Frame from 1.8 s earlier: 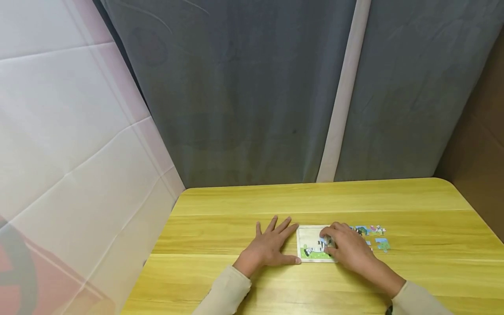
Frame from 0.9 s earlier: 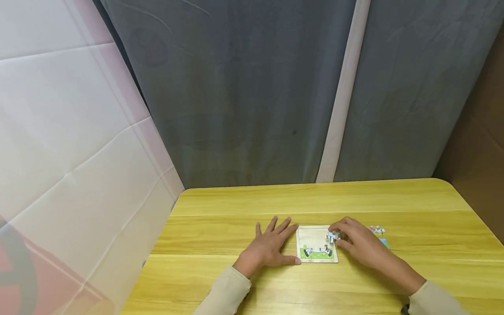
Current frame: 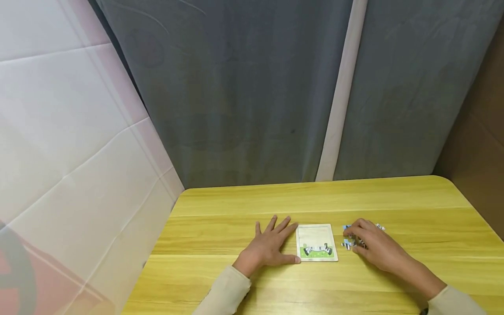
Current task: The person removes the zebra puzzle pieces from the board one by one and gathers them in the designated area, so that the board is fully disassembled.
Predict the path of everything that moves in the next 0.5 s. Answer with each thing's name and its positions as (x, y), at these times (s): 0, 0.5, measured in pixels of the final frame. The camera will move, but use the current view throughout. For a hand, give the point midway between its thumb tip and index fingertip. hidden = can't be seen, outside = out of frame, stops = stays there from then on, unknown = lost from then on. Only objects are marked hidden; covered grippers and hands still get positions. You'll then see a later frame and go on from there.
right hand: (335, 241) (312, 244)

